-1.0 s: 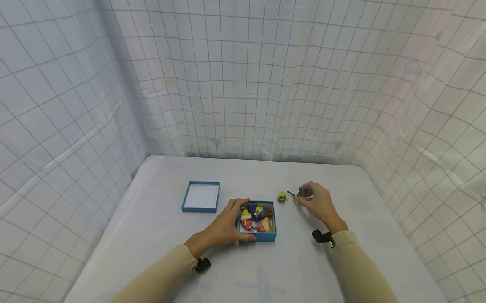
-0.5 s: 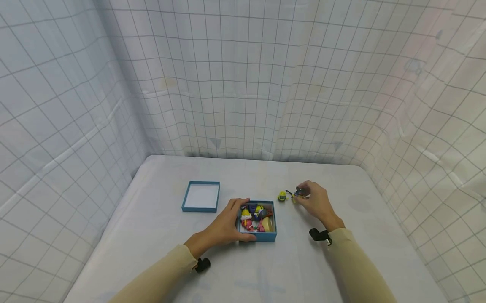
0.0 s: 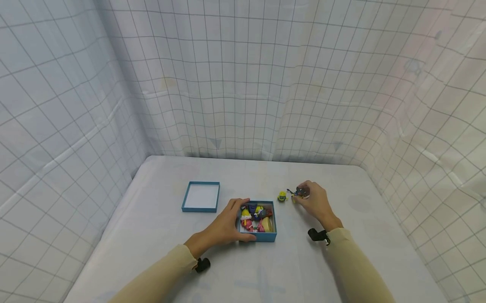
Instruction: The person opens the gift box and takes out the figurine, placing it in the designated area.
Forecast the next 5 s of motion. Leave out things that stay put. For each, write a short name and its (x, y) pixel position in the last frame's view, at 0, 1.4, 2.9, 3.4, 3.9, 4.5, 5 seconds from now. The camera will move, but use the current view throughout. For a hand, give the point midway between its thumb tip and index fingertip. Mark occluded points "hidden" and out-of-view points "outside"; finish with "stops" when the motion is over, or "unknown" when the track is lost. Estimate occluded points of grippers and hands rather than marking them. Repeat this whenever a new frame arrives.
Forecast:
right hand: (289, 193) (287, 191) (256, 211) (252, 214) stops

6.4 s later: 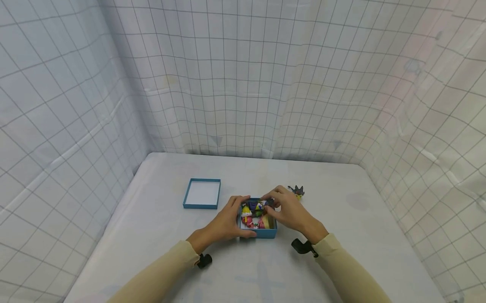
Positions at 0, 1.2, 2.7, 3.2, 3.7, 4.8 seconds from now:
small blue-gray and white figurine: (265, 205) (275, 201) (297, 194) (306, 196) (310, 195) (312, 195)
right hand: (256, 204) (260, 203) (281, 193) (290, 193) (297, 193) (301, 195)

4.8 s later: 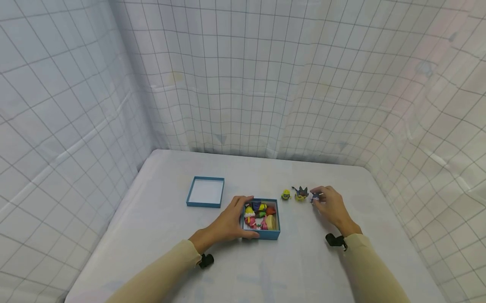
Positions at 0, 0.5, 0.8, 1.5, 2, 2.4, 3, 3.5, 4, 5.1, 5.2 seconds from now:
right hand: (305, 197) (305, 196) (305, 196) (305, 194) (306, 193) (307, 193) (303, 193) (296, 196) (285, 201) (269, 214) (268, 215)

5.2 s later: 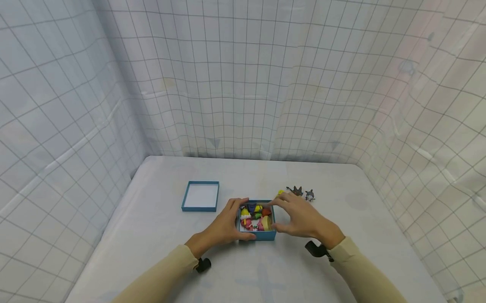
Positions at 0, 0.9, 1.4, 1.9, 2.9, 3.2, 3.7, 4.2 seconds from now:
right hand: (263, 216) (255, 222) (254, 223) (253, 225) (255, 226) (256, 223) (256, 218) (255, 215)

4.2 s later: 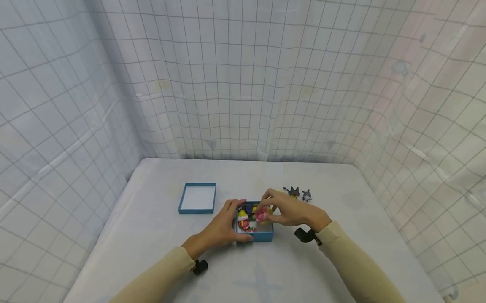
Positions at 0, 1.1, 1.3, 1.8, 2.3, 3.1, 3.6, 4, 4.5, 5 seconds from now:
pink figurine with a tan base: (263, 215) (270, 211) (273, 209) (277, 206) (282, 209) (281, 218) stops
right hand: (253, 216) (264, 213) (266, 212) (271, 211) (275, 213) (276, 220) (275, 220) (274, 216) (270, 210) (257, 210)

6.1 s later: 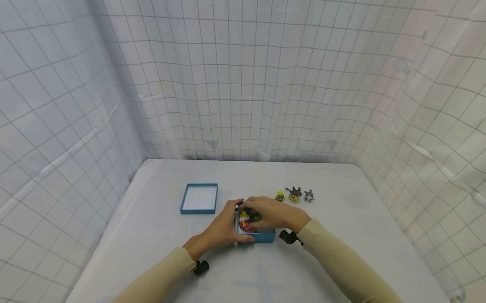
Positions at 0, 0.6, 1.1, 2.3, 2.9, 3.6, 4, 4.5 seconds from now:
yellow, white and red figurine: (245, 221) (245, 222) (245, 225) (248, 222) (249, 221) (250, 218) (251, 214) (252, 212)
right hand: (236, 218) (236, 220) (237, 222) (238, 221) (240, 221) (241, 217) (243, 217) (246, 214)

